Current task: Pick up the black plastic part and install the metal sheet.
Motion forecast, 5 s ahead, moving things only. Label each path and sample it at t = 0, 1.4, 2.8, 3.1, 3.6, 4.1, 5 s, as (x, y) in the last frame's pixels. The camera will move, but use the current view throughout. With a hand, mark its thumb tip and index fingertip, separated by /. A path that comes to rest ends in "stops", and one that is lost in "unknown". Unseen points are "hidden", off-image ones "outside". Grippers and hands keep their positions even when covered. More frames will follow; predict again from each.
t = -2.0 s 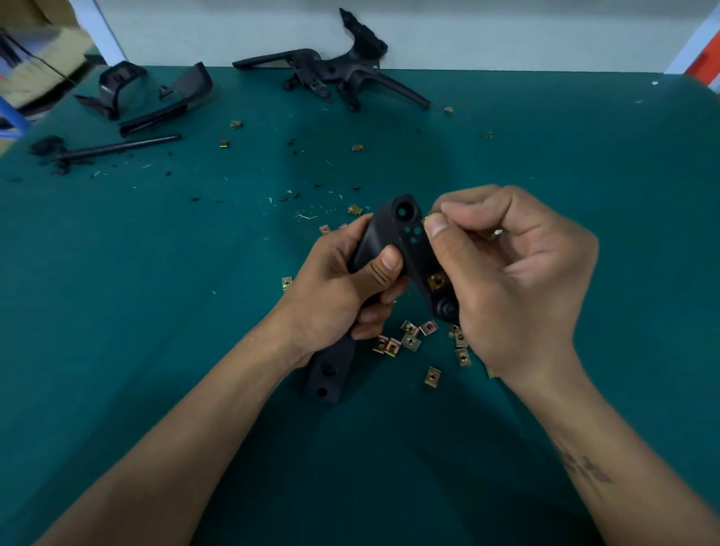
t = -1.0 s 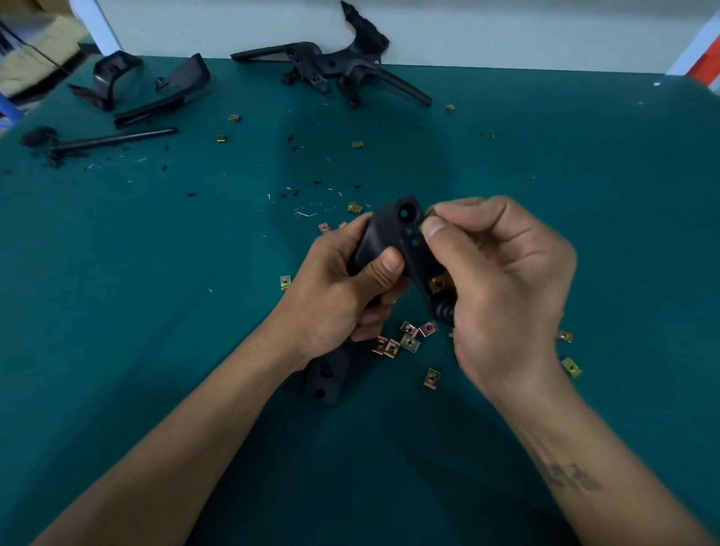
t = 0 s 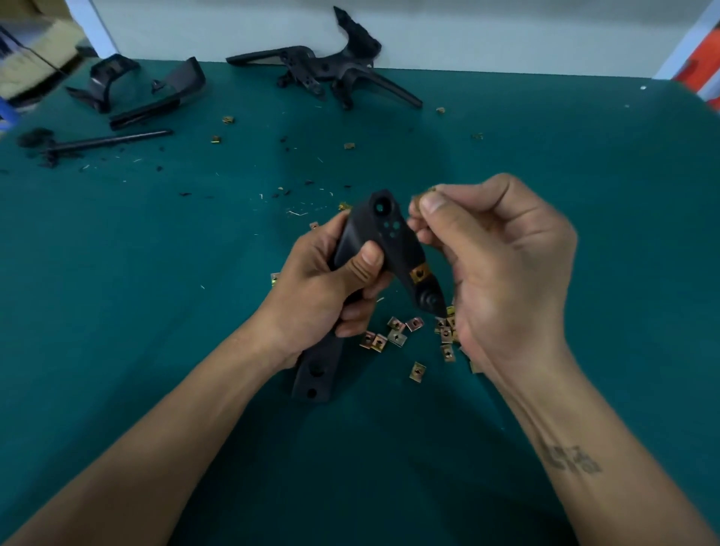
small brass metal clip: (425, 195) (413, 210) (409, 213) stops
right hand: (426, 206)/(439, 207) (419, 214)/(427, 216) (416, 213)/(427, 217) (413, 219)/(430, 226) (418, 217)/(442, 236) (420, 215)/(432, 224) (420, 218)/(427, 228)

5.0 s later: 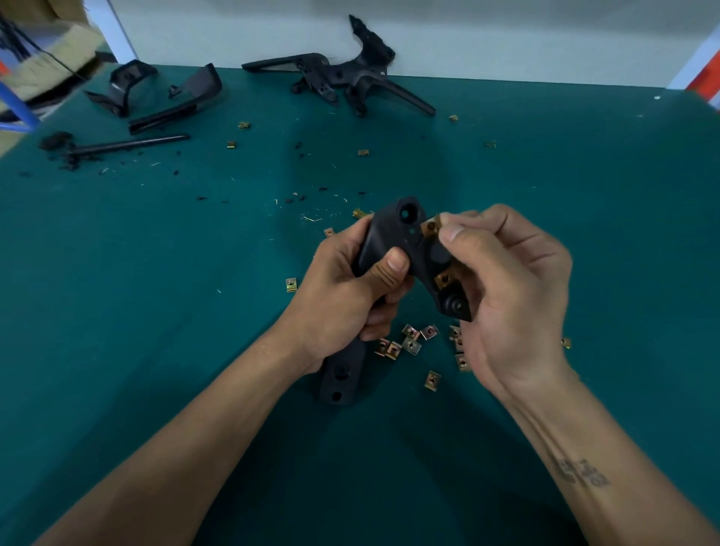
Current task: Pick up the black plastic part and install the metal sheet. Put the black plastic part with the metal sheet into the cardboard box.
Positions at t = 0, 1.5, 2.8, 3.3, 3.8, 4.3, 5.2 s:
black L-shaped plastic part: (379, 248) (400, 270) outside outside hidden hidden hidden
small brass metal clip: (431, 226) (444, 237) hidden hidden hidden hidden hidden
left hand: (409, 248)/(413, 256) (433, 257)/(424, 281) outside outside (700, 374)/outside (448, 270)/(479, 274) (387, 207)/(393, 222)
right hand: (442, 229)/(450, 240) (470, 292)/(488, 290) outside outside outside (572, 369)/(571, 372) (422, 172)/(403, 167)

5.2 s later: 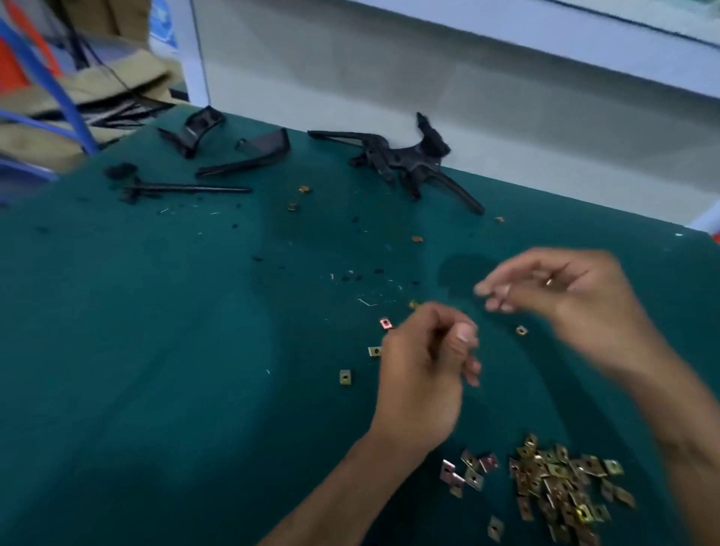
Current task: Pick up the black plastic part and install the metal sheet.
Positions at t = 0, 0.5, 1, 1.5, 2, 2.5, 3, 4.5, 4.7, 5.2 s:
black L-shaped plastic part: (435, 177) (433, 174) (464, 245) (427, 308) (452, 333) (449, 334) (445, 328) (456, 340) (449, 333) (444, 330)
small yellow-green metal clip: hidden hidden (461, 319) (462, 331) (485, 352) (496, 362) (491, 363) (547, 350) (539, 349) (531, 345)
left hand: (463, 322)/(469, 339) (479, 331)/(487, 348) (459, 315)/(470, 334) (456, 326)/(466, 340) (484, 348)/(488, 370) (487, 362)/(497, 373) (489, 355)/(498, 366) (478, 339)/(474, 350) (475, 335)/(459, 352) (478, 337)/(457, 348)
right hand: (497, 291)/(485, 287) (447, 215)/(447, 218) (474, 277)/(456, 273) (488, 355)/(505, 392) (501, 351)/(493, 331) (494, 364)/(490, 361) (485, 368)/(478, 346) (540, 347)/(569, 354) (535, 345)/(562, 357) (529, 343)/(550, 353)

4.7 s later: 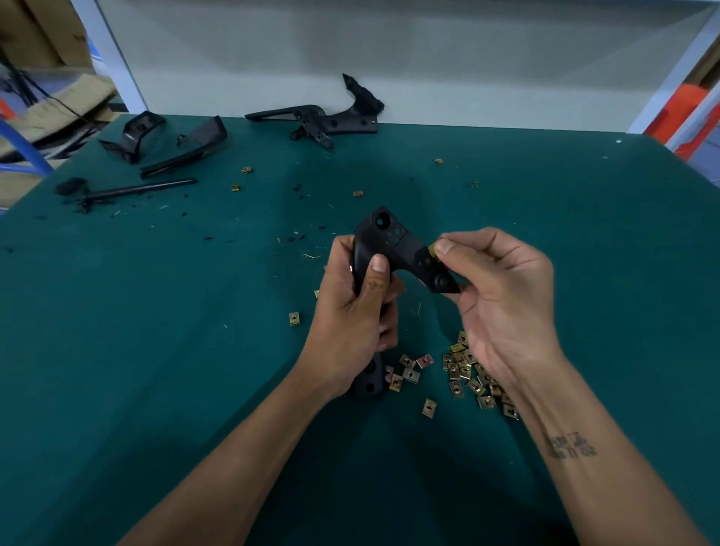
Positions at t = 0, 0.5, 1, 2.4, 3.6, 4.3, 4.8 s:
black L-shaped plastic part: (369, 258) (365, 256) (365, 256) (357, 266) (339, 249) (394, 279) (395, 279)
small yellow-green metal clip: (433, 249) (430, 248) (431, 248) (406, 265) (384, 234) (451, 292) (452, 292)
left hand: (380, 250)/(375, 270) (384, 251)/(373, 268) (385, 251)/(375, 270) (376, 255)/(372, 269) (355, 238)/(353, 267) (420, 279)/(415, 290) (420, 276)/(418, 284)
right hand: (433, 248)/(447, 249) (431, 248)/(442, 250) (435, 249)/(446, 248) (414, 262)/(419, 273) (419, 323)/(422, 324) (436, 243)/(448, 233) (441, 245)/(445, 249)

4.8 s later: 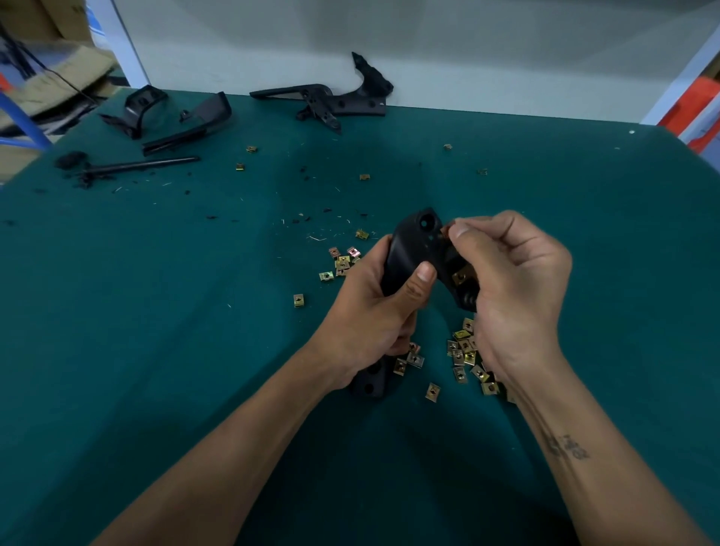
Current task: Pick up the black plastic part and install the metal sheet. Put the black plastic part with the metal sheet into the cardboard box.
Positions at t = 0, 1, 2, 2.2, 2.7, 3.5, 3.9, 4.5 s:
black L-shaped plastic part: (402, 262) (389, 248) outside outside hidden hidden hidden hidden
black L-shaped plastic part: (323, 109) (323, 109) (323, 109) (323, 109) (323, 109) (323, 109) (327, 81) (373, 195)
small yellow-green metal clip: (461, 276) (428, 234) hidden hidden hidden hidden hidden hidden
small pinkish metal clip: (447, 230) (395, 206) hidden hidden hidden hidden hidden hidden
left hand: (428, 259)/(427, 267) (382, 230)/(402, 248) outside outside outside (390, 231)/(396, 247) (378, 223)/(388, 242) (384, 223)/(348, 153)
right hand: (453, 227)/(457, 231) (447, 228)/(426, 200) outside outside unknown

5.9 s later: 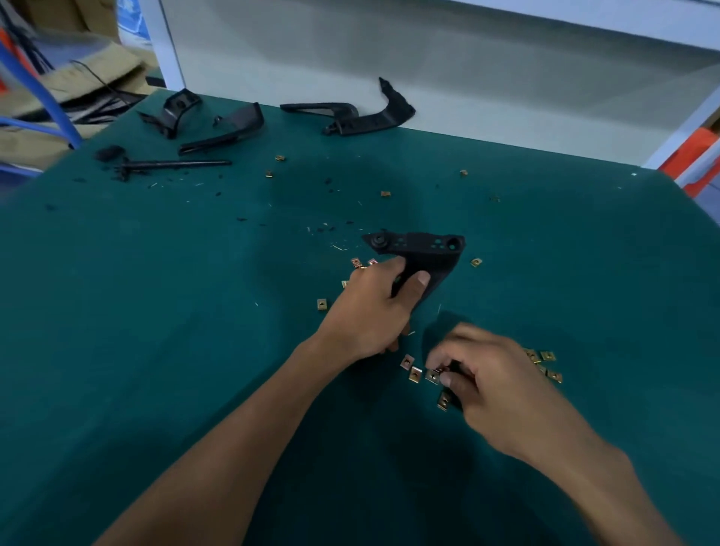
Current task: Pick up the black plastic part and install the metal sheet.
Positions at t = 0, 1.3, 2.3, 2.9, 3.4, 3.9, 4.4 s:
black L-shaped plastic part: (419, 268) (437, 288) (439, 292) (441, 290) (440, 289) (434, 281) (437, 281)
small brass metal clip: (434, 375) (483, 253) (473, 261) (475, 266) (473, 269) (465, 257) (466, 258)
left hand: (420, 272)/(407, 296) (450, 295)/(420, 291) (459, 307)/(419, 295) (452, 295)/(418, 302) (451, 290)/(417, 296) (449, 283)/(416, 303) (446, 282)/(416, 304)
right hand: (445, 373)/(431, 378) (482, 258)/(485, 252) (474, 262)/(481, 259) (480, 262)/(481, 260) (479, 262)/(473, 262) (467, 253)/(473, 249) (468, 253)/(474, 246)

